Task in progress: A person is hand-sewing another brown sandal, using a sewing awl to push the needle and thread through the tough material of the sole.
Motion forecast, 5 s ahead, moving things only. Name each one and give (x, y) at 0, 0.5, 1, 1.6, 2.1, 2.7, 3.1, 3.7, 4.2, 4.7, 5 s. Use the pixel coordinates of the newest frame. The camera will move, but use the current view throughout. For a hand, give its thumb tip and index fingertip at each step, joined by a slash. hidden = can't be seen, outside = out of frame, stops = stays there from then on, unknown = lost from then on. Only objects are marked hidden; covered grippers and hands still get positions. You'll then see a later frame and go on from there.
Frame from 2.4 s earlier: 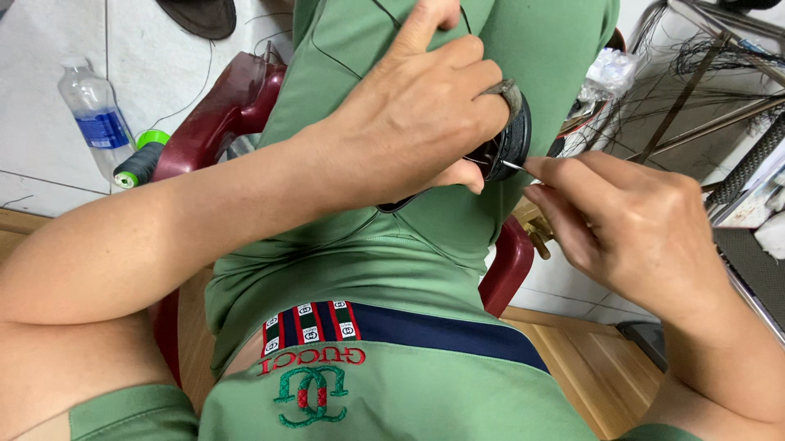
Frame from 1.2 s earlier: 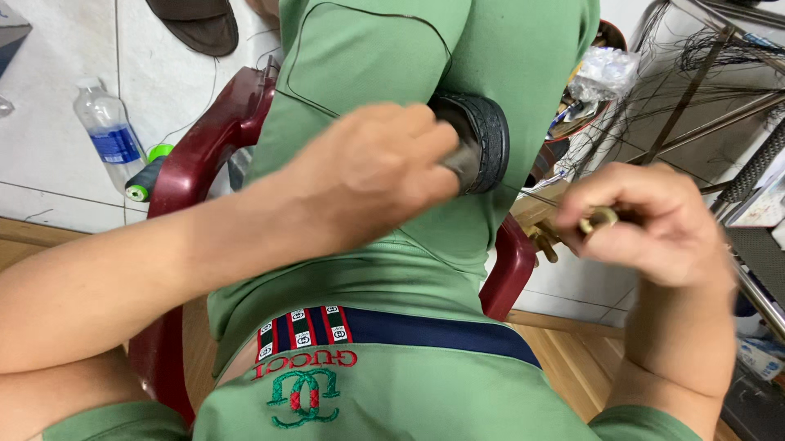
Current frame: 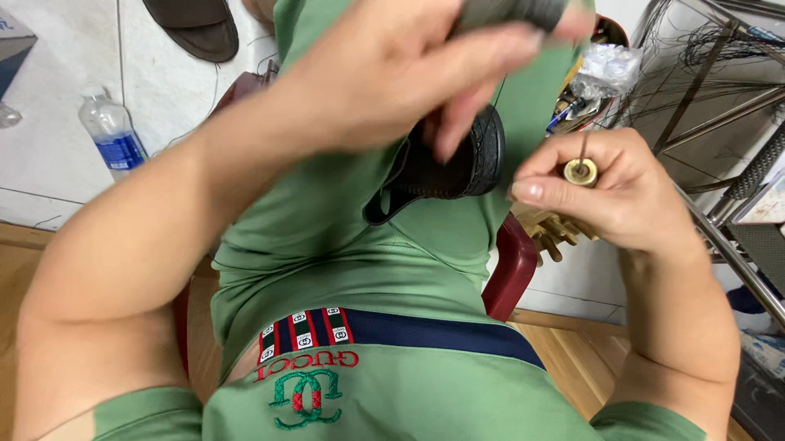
brown sandal with black sole: (464, 157) (464, 157) (464, 157) (490, 142) (482, 138) (467, 142) (471, 148) (471, 148) (471, 148) (449, 132) (496, 107)
brass-handled sewing awl: (580, 170) (675, 135) (532, 178) (533, 174) (538, 177) (541, 175) (603, 220) (599, 185) (595, 154) (542, 116) (623, 120)
black sewing thread: (505, 98) (547, 172) (436, 51) (332, 61) (331, 60) (342, 57) (332, 38) (338, 67) (490, 124) (503, 26) (526, 20)
left hand: (531, 62)/(484, 120) (523, 117)/(472, 109) (366, 58)/(352, 105) (476, 199)/(448, 145) (453, 170)/(429, 168) (446, 170)/(414, 167) (418, 140)/(409, 157) (437, 145)/(404, 165) (518, 63)/(550, 89) outside/(504, 8) (459, 7)/(478, 54)
right hand: (520, 193)/(521, 199) (575, 153)/(584, 154) (565, 197)/(529, 166) (566, 197)/(545, 161) (538, 190)/(543, 180) (614, 201)/(549, 154) (592, 249)/(544, 186) (663, 137)/(664, 148) (531, 185)/(527, 179) (471, 136)/(498, 88) (568, 97)/(585, 65)

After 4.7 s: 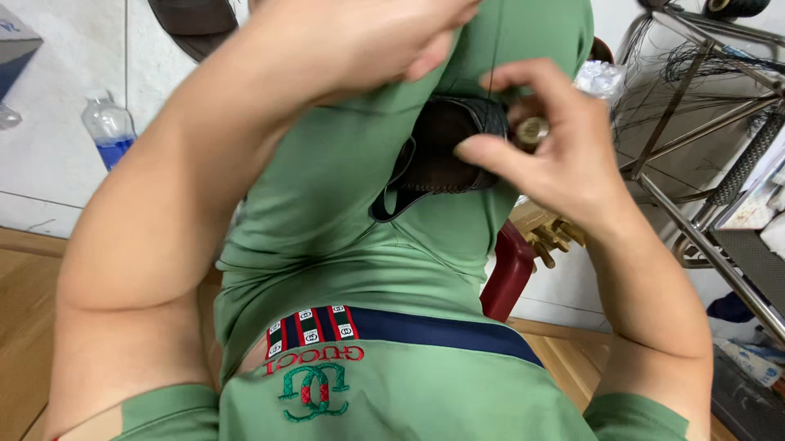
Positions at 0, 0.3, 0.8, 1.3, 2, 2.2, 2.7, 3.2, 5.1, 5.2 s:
brown sandal with black sole: (449, 145) (490, 123) (519, 101) (519, 101) (518, 119) (518, 113) (498, 105) (504, 101) (488, 109) (488, 109)
brass-handled sewing awl: (531, 131) (604, 135) (665, 200) (534, 204) (523, 201) (518, 193) (542, 214) hidden (585, 197) (653, 192)
black sewing thread: (495, 51) (516, 52) (412, 127) (374, 120) (322, 111) (327, 108) (324, 105) (330, 112) (514, 199) (550, 194)
left hand: outside/(496, 36) (460, 41)/(475, 78) (396, 94)/(328, 93) unknown
right hand: (467, 148)/(491, 105) (554, 113)/(569, 85) (585, 177)/(613, 145) (547, 220)/(539, 192) (532, 224)/(538, 198) (524, 210)/(529, 197) (517, 223)/(549, 192) (540, 225)/(527, 200) (533, 201)/(531, 204) (579, 193)/(584, 189)

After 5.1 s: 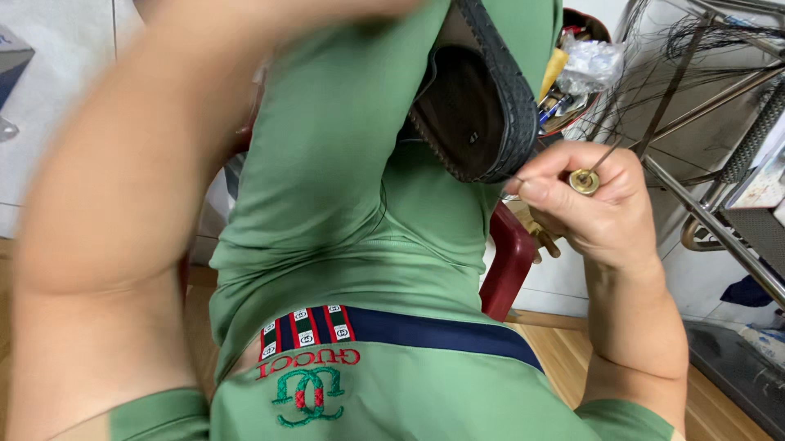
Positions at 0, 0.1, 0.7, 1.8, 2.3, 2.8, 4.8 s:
brass-handled sewing awl: (584, 180) (655, 172) (528, 181) (521, 205) (547, 219) (576, 236) (513, 192)
black sewing thread: (510, 186) (546, 179) (451, 86) (317, 86) (291, 130) (488, 206) (429, 103)
left hand: (466, 15)/(440, 11) (527, 105)/(489, 93) (400, 21)/(350, 45) (450, 227)/(456, 224) (459, 169)/(459, 151) (421, 96)/(401, 88) (434, 93)/(338, 111)
right hand: (530, 187)/(528, 190) (577, 176)/(582, 173) (558, 201)/(538, 173) (510, 207)/(518, 191) (514, 214)/(498, 194) (521, 252)/(532, 204) (539, 209)/(518, 179)

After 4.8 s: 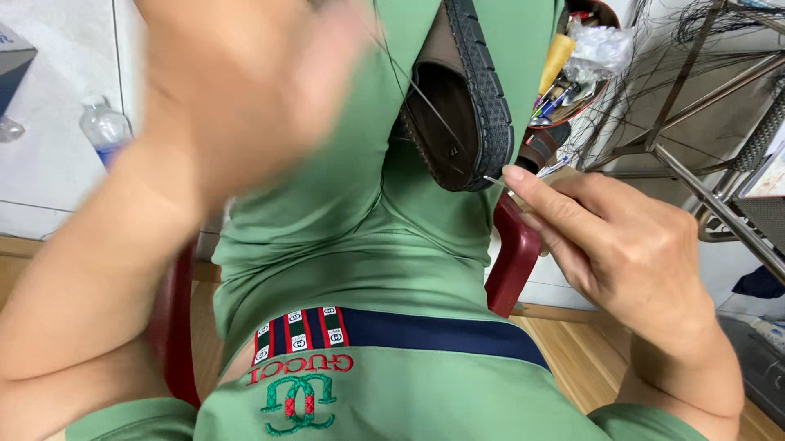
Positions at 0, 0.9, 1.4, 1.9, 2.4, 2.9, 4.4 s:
brass-handled sewing awl: (513, 191) (529, 182) (525, 204) (569, 245) (538, 204) (640, 179) (517, 178)
black sewing thread: (423, 100) (375, 56) (370, 62) (359, 63) (352, 46) (525, 185) (432, 120)
left hand: (429, 90)/(328, 110) (437, 204)/(392, 204) (459, 194)/(439, 176) (414, 164)/(412, 189) (414, 140)/(382, 186) (459, 163)/(424, 157) (424, 80)/(460, 87)
right hand: (539, 209)/(517, 179) (524, 195)/(533, 175) (564, 214)/(534, 179) (553, 268)/(534, 238) (480, 171)/(486, 161) (562, 197)/(569, 201) (555, 196)/(525, 167)

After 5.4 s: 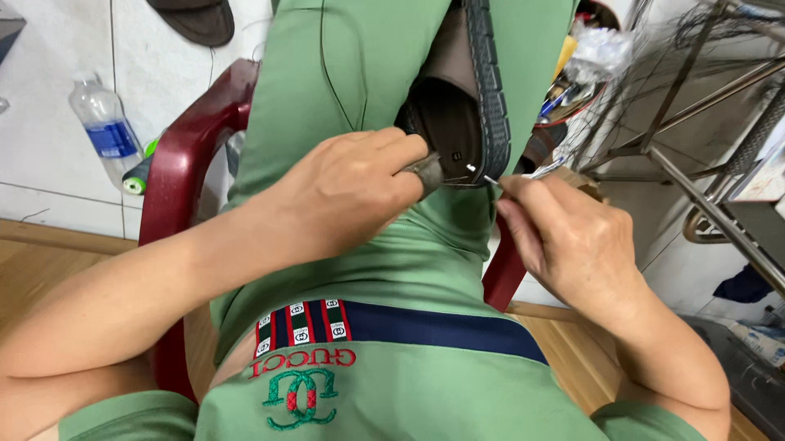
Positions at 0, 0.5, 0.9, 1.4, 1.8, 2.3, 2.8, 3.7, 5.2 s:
brass-handled sewing awl: (500, 186) (513, 197) (509, 200) (495, 201) (535, 236) (536, 229) (684, 167) (555, 186) (507, 187)
black sewing thread: (337, 96) (327, 94) (343, 95) (321, 106) (303, 133) (290, 116) (533, 190) (486, 191) (332, 102)
left hand: (399, 190)/(384, 202) (441, 218)/(405, 205) (450, 249)/(441, 236) (455, 208)/(455, 180) (462, 178)/(455, 158) (456, 214)/(408, 197) (429, 180)/(385, 184) (512, 63)/(510, 50) (458, 217)/(413, 183)
right hand: (509, 205)/(508, 191) (506, 206)/(511, 183) (501, 209)/(506, 184) (499, 212)/(493, 183) (502, 237)/(492, 232) (480, 222)/(472, 202) (646, 162)/(637, 178) (497, 202)/(498, 201) (512, 202)/(513, 195)

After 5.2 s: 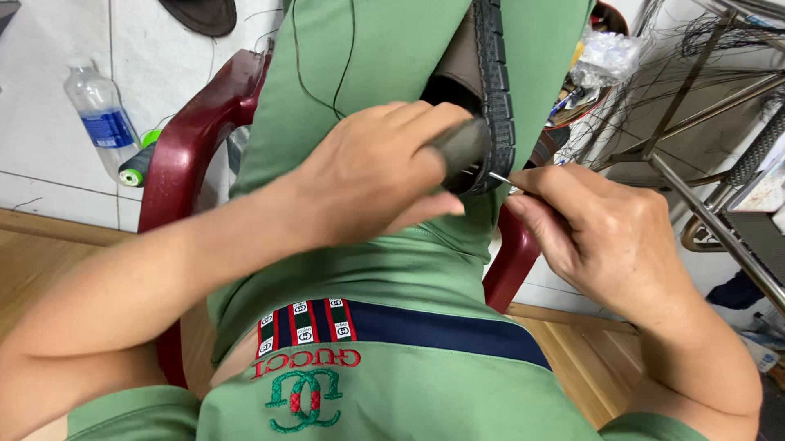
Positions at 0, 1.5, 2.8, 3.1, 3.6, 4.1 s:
brown sandal with black sole: (473, 93) (465, 98) (470, 109) stops
brass-handled sewing awl: (515, 186) hidden (628, 178) (567, 190) (598, 183) (520, 188)
black sewing thread: (337, 92) (304, 115) (364, 130) (524, 157) (505, 208) (452, 122)
left hand: (464, 216)/(419, 179) (463, 178)/(450, 161) (417, 204)/(388, 212) (502, 137)/(521, 145) outside (401, 115)/(501, 61)
right hand: (520, 201)/(521, 194) (503, 226)/(488, 204) (543, 183)/(572, 142) (506, 206)/(508, 207) (537, 197)/(539, 193) (539, 208)/(515, 175)

